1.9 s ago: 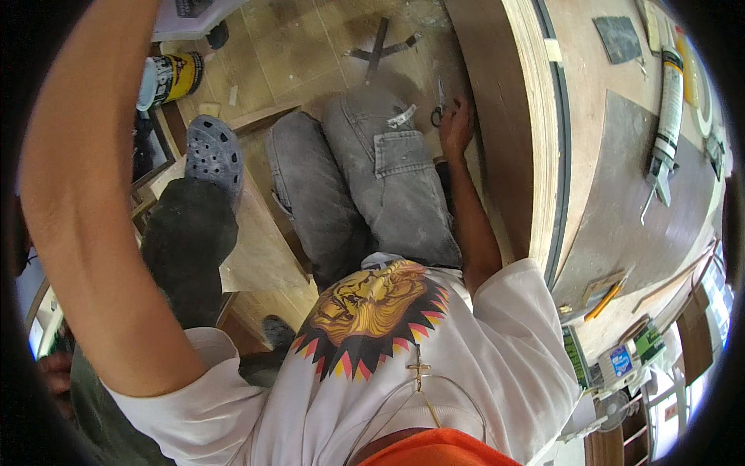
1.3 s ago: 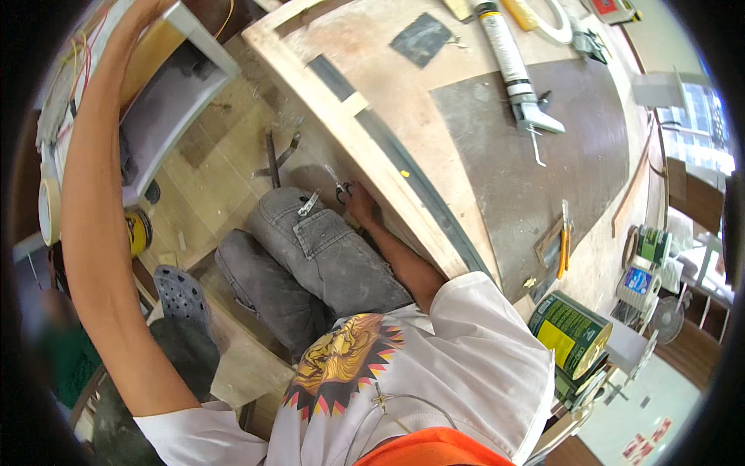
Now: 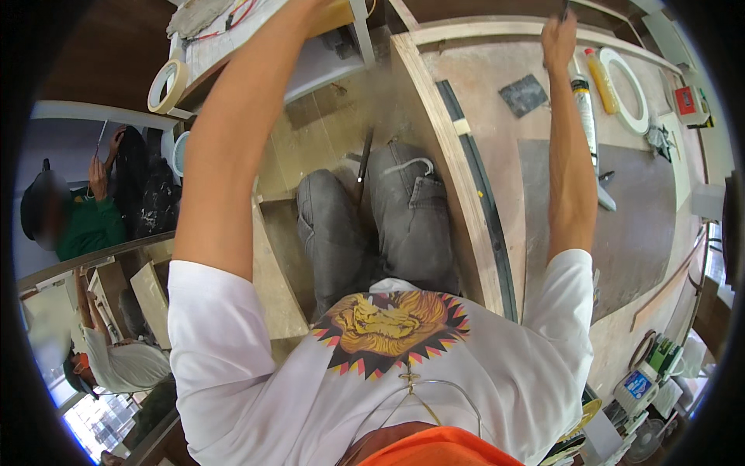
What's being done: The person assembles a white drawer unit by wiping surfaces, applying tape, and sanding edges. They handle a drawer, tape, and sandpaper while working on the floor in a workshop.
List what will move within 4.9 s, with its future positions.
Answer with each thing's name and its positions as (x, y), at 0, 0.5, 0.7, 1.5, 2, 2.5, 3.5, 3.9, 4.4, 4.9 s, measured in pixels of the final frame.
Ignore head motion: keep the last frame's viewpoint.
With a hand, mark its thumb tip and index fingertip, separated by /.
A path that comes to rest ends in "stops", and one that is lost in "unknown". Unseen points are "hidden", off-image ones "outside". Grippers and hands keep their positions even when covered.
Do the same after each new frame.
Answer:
flat metal blade with tape-wrapped handle: (560, 28) (365, 115) (337, 120) (342, 108) (345, 108) (344, 109) stops
right hand: (548, 15)/(556, 8) (371, 79)/(364, 78) (352, 94)/(345, 92) (353, 79)/(347, 78) stops

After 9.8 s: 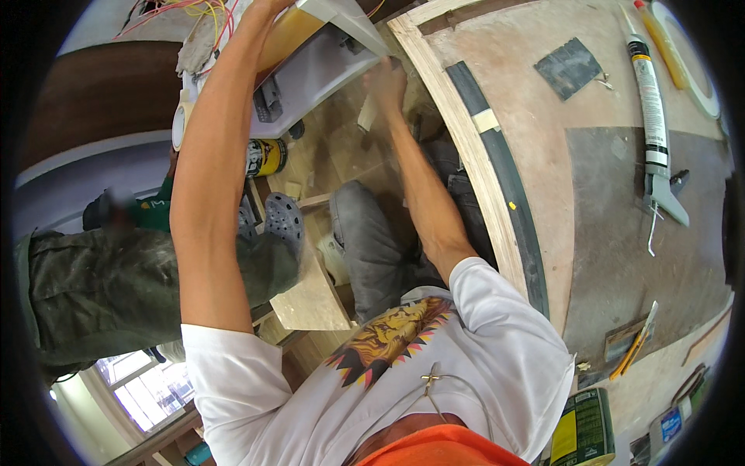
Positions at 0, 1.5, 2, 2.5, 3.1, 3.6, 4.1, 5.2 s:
flat metal blade with tape-wrapped handle: (370, 103) (371, 114) (544, 154) (548, 175) stops
dark gray sandpaper square: (568, 69) (568, 69) (568, 69) (563, 59) (384, 95) (373, 99) (388, 76) (381, 77)
right hand: (386, 58)/(375, 66) (380, 72)/(375, 72) (542, 87)/(542, 88) (566, 65)/(592, 44) (372, 74)/(376, 53) (383, 91)/(390, 84) (408, 55)/(395, 49) (397, 63)/(401, 51)

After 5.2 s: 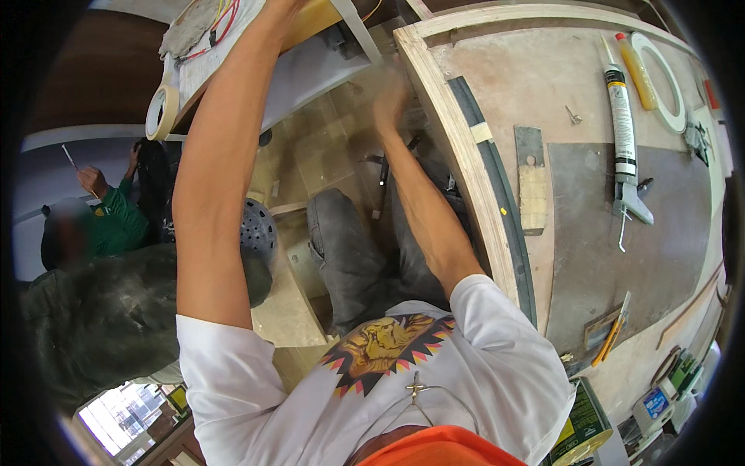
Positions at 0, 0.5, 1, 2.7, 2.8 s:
dark gray sandpaper square: (372, 82) (388, 79) (363, 88) (355, 25) (369, 32)
right hand: (392, 69)/(396, 59) (380, 70)/(387, 60) (392, 65)/(382, 62) (358, 45)/(367, 21) (359, 43)/(368, 18)

